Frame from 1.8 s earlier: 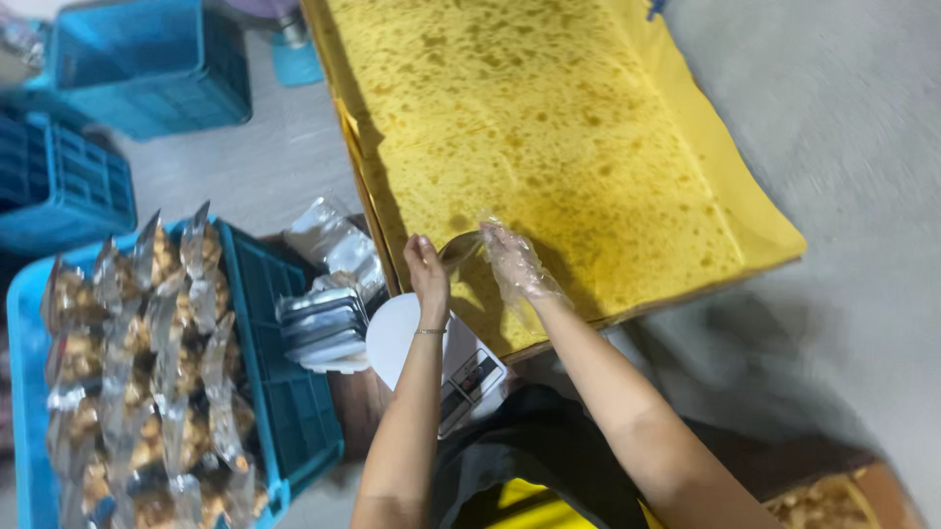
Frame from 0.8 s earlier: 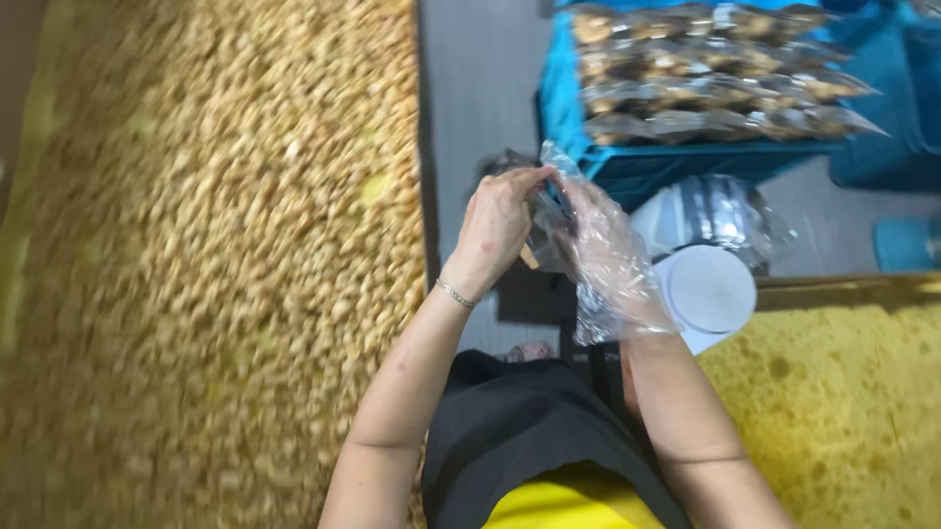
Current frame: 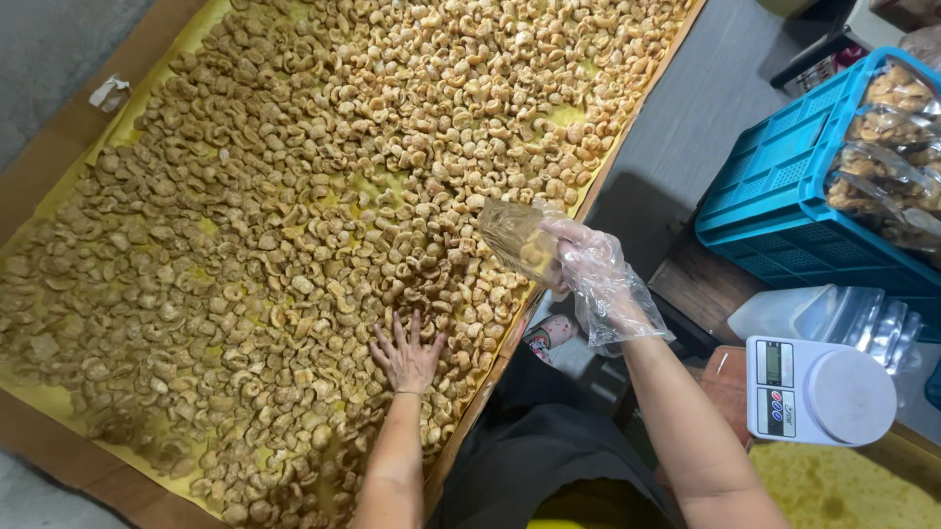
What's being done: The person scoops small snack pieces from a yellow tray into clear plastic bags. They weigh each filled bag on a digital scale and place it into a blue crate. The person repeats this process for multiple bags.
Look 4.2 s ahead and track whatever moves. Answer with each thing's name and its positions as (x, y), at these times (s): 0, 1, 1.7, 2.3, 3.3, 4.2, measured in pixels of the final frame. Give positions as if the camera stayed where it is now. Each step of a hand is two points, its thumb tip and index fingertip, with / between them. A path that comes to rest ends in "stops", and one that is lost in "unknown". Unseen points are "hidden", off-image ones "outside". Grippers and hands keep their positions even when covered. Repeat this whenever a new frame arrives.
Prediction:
clear plastic snack pouch: (522, 240) (486, 243) (310, 315) (310, 313) (324, 523) (243, 432)
handful of golden snack pieces: hidden hidden hidden hidden (272, 401) (222, 389)
left hand: (441, 339)/(415, 312) (358, 385)/(316, 383) (302, 365)/(251, 367) (271, 363)/(234, 362) outside (262, 437)/(208, 424)
right hand: (562, 248)/(544, 232) (529, 242)/(511, 229) (341, 299)/(321, 294) (334, 295)/(319, 296) (285, 448)/(220, 409) (201, 372)/(182, 368)

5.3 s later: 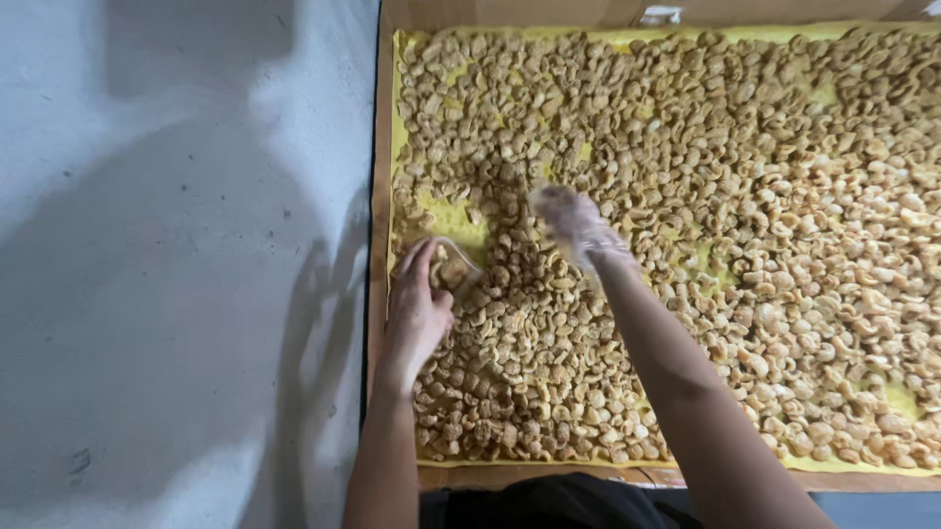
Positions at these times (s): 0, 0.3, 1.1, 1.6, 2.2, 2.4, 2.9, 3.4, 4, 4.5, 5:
clear plastic snack pouch: (453, 270) (437, 294) (489, 268) (500, 254) (446, 294) (437, 276) (458, 274) (459, 269) (468, 251) (472, 245) (506, 256)
handful of golden snack pieces: (515, 242) (505, 260) (523, 227) (518, 243) hidden hidden hidden hidden hidden hidden hidden
handful of golden snack pieces: hidden hidden hidden hidden hidden (517, 297) (523, 280) (502, 235) (481, 216) hidden hidden
left hand: (448, 295)/(441, 239) (432, 315)/(416, 269) (492, 278)/(469, 227) (502, 277)/(488, 226) (435, 314)/(434, 261) (431, 304)/(423, 257) (432, 277)/(455, 250) (440, 275)/(460, 246) (456, 266)/(461, 229) (464, 253)/(474, 220) (487, 258)/(497, 224)
right hand: (561, 212)/(547, 203) (490, 289)/(490, 240) (535, 228)/(528, 189) (525, 219)/(507, 198) (529, 286)/(513, 259) (516, 316)/(491, 295) (527, 281)/(521, 256) (525, 203)/(502, 188) (478, 216)/(472, 188) (502, 227)/(496, 194) (582, 218)/(591, 198)

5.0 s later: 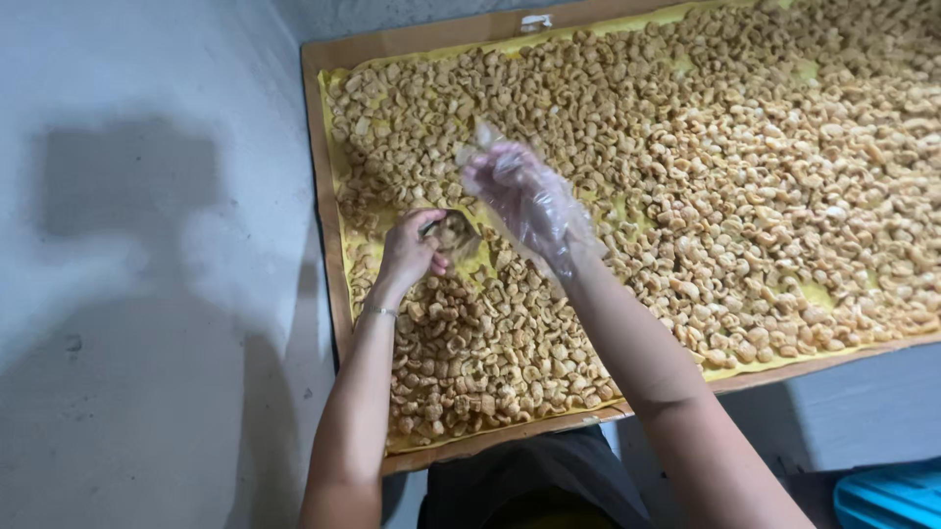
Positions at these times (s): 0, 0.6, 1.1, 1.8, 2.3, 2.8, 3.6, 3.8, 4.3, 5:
clear plastic snack pouch: (453, 235) (637, 260) outside outside outside outside outside outside outside outside
left hand: (436, 239)/(440, 209) (618, 259)/(646, 243) outside outside outside outside unknown
right hand: (498, 175)/(502, 157) (709, 229)/(709, 206) outside unknown

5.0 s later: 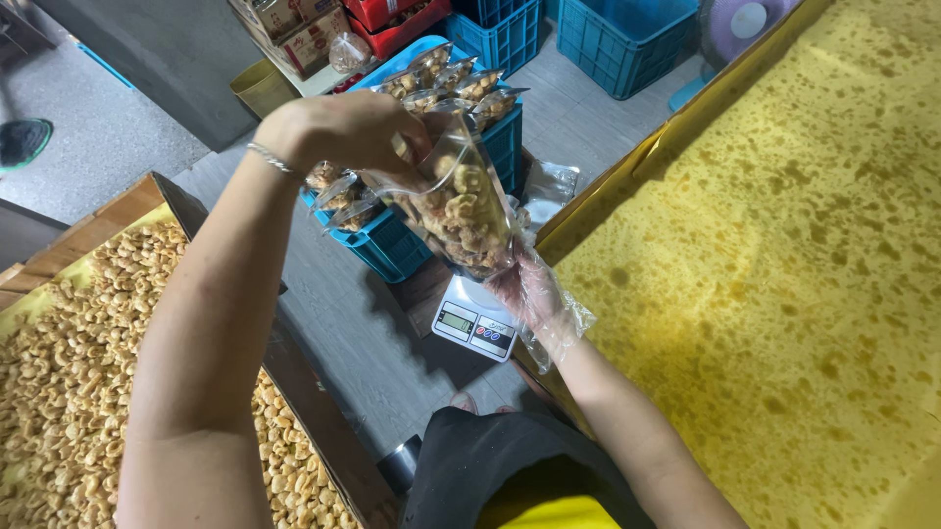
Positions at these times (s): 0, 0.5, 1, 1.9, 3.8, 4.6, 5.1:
clear plastic snack pouch: (457, 198) (457, 232) (495, 340) (489, 351) (405, 21) (334, 172) (334, 172)
left hand: (423, 189)/(429, 161) (456, 197)/(439, 187) (486, 276)/(478, 266) (483, 278)/(475, 270) (384, 31)/outside (331, 179)/(299, 147) (451, 237)/(441, 217)
right hand: (518, 240)/(493, 226) (519, 277)/(499, 272) (505, 274)/(488, 247) (494, 278)/(489, 269) (462, 0)/outside (393, 161)/(378, 136) (445, 179)/(440, 171)

